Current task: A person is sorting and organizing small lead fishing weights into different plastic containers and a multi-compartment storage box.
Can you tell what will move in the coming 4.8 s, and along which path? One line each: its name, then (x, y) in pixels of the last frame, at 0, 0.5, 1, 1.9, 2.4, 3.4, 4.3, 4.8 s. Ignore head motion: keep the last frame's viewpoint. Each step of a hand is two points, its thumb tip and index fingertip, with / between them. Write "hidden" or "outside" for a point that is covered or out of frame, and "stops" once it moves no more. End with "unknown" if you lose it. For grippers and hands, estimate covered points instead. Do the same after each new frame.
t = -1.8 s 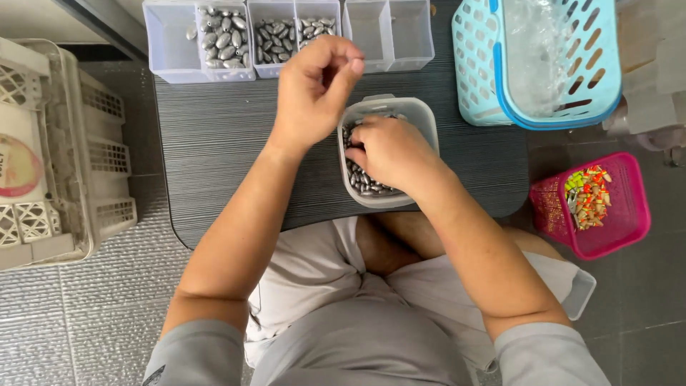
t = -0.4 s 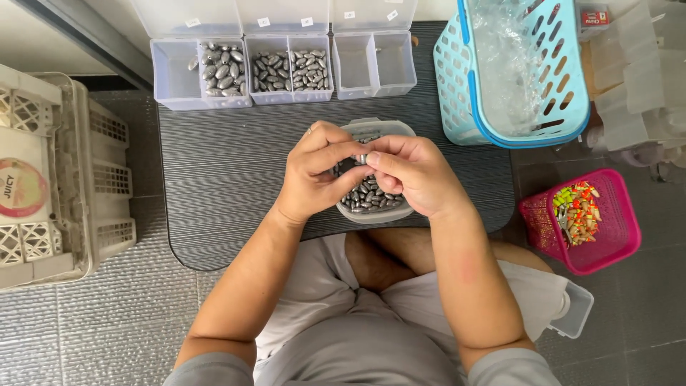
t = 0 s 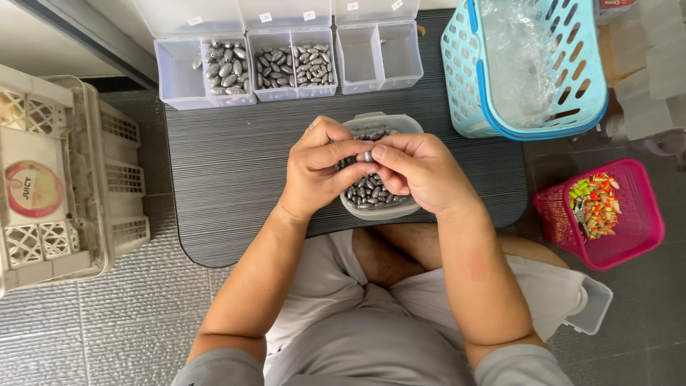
small oval lead weight: (368, 155) (354, 136) hidden hidden hidden hidden hidden hidden
small oval lead weight: hidden hidden hidden hidden (389, 128) (377, 135) stops
left hand: (376, 165)/(369, 147) (365, 143)/(354, 122) (341, 101)/(333, 76) (354, 130)/(365, 119) (386, 150)/(379, 123) (388, 146)/(380, 127) (388, 149)/(381, 130) (383, 145)/(376, 127)
right hand: (376, 149)/(368, 161) (409, 140)/(399, 134) (426, 184)/(429, 176) (384, 179)/(393, 176) (397, 131)/(403, 97) (377, 145)/(398, 103) (381, 145)/(401, 99) (396, 133)/(398, 103)

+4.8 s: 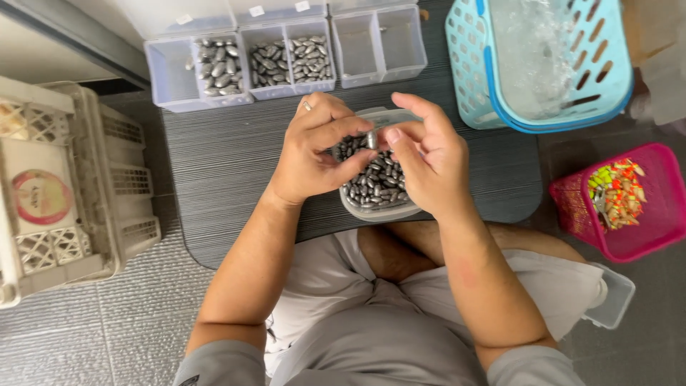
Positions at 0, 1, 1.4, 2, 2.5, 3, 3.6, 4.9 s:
small oval lead weight: (371, 139) (258, 69) hidden hidden hidden hidden hidden hidden
left hand: (379, 148)/(371, 129) (266, 69)/(264, 57) (363, 105)/(364, 88) (367, 115)/(375, 108) (366, 110)/(377, 107) (366, 114)/(378, 110) (394, 138)/(389, 114) (315, 61)/(303, 45)
right hand: (394, 134)/(395, 101) (396, 140)/(395, 125) (381, 165)/(372, 162) (372, 167)/(372, 168) (369, 166)/(372, 169) (371, 167)/(374, 168) (396, 121)/(403, 88) (384, 141)/(384, 118)

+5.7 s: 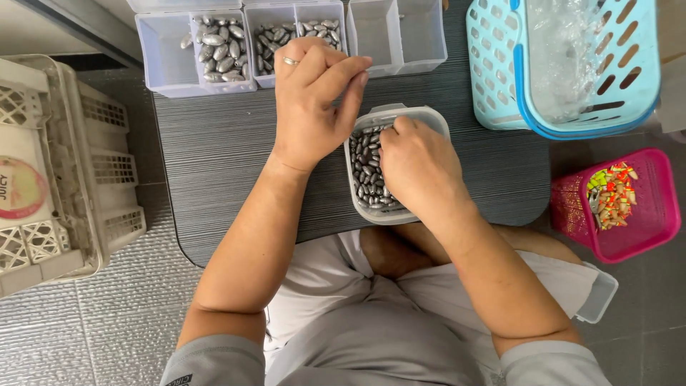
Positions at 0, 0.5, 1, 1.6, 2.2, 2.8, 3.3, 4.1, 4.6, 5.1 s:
small oval lead weight: hidden hidden hidden (404, 137) (407, 134) (356, 78) hidden hidden hidden hidden
left hand: (363, 72)/(371, 63) (371, 79)/(377, 69) (377, 99)/(384, 77) (422, 153)/(418, 130) (419, 139)/(413, 127) (372, 85)/(360, 68) (272, 37)/outside (398, 113)/(400, 96) (423, 157)/(424, 134) (418, 139)/(415, 126)
right hand: (388, 148)/(391, 147) (386, 157)/(382, 149) (382, 164)/(378, 139) (406, 140)/(416, 106) (417, 129)/(415, 87) (409, 132)/(402, 104) (432, 132)/(436, 117) (380, 152)/(383, 150) (405, 147)/(427, 83) (412, 143)/(430, 85)

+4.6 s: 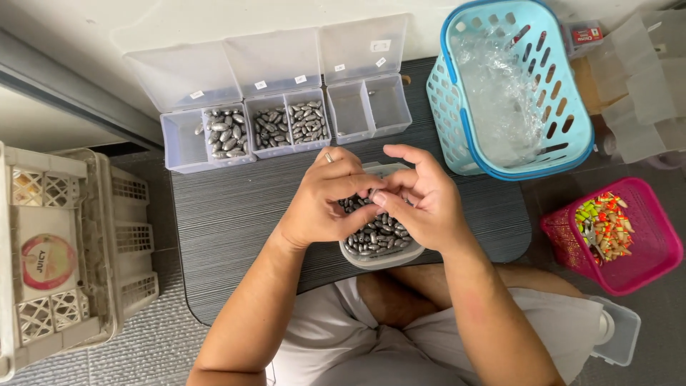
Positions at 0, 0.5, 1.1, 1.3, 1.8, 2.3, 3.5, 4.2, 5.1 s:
left hand: (387, 205)/(384, 187) (382, 191)/(376, 181) (383, 191)/(376, 179) (384, 187)/(378, 181) (380, 191)/(372, 180) (313, 126)/(289, 99) (369, 195)/(364, 169) (372, 181)/(366, 177) (371, 178)/(364, 174)
right hand: (377, 199)/(386, 148) (382, 195)/(389, 149) (397, 178)/(397, 146) (376, 192)/(386, 150) (409, 168)/(404, 137) (389, 181)/(388, 163) (375, 185)/(368, 178) (363, 188)/(360, 183) (364, 187)/(359, 182)

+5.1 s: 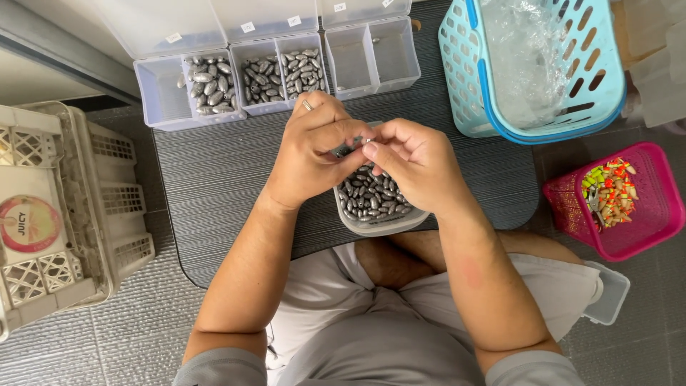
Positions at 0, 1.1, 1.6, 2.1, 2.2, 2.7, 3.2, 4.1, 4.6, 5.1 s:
small oval lead weight: (367, 142) (230, 91) hidden hidden hidden hidden hidden hidden hidden hidden
small oval lead weight: hidden hidden hidden (378, 152) (373, 156) (369, 144) (368, 145) (359, 138) hidden hidden
left hand: (379, 141)/(371, 135) (258, 71)/(236, 46) (329, 103)/(331, 91) (382, 166)/(376, 141) (383, 168)/(378, 146) (380, 146)/(375, 138) (380, 149)/(371, 142) (372, 144)/(360, 126) (259, 77)/(233, 31) (347, 115)/(355, 101)
right hand: (370, 150)/(364, 144) (403, 136)/(401, 121) (353, 186)/(353, 185) (380, 158)/(390, 105) (377, 164)/(386, 106) (370, 148)/(383, 103) (372, 147)/(377, 96) (407, 130)/(397, 100) (383, 142)/(382, 118) (367, 172)/(358, 164)

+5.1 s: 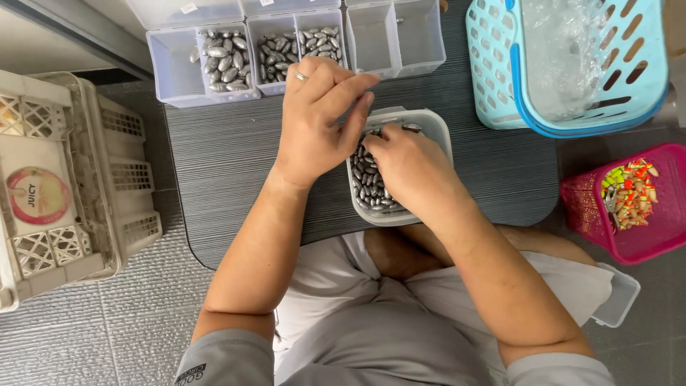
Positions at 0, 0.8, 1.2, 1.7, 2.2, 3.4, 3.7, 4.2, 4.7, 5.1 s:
left hand: (367, 95)/(378, 80) (376, 111)/(386, 95) (382, 115)/(392, 102) (404, 141)/(398, 116) (398, 131)/(393, 111) (289, 48)/(272, 31) (312, 60)/(302, 34) (347, 78)/(351, 64) (394, 135)/(392, 109) (403, 134)/(398, 112)
right hand: (381, 157)/(372, 148) (368, 167)/(370, 156) (360, 165)/(363, 158) (387, 139)/(382, 128) (413, 107)/(388, 117) (433, 121)/(429, 114) (372, 163)/(374, 153) (365, 175)/(368, 171) (408, 124)/(409, 93) (407, 127)/(414, 94)

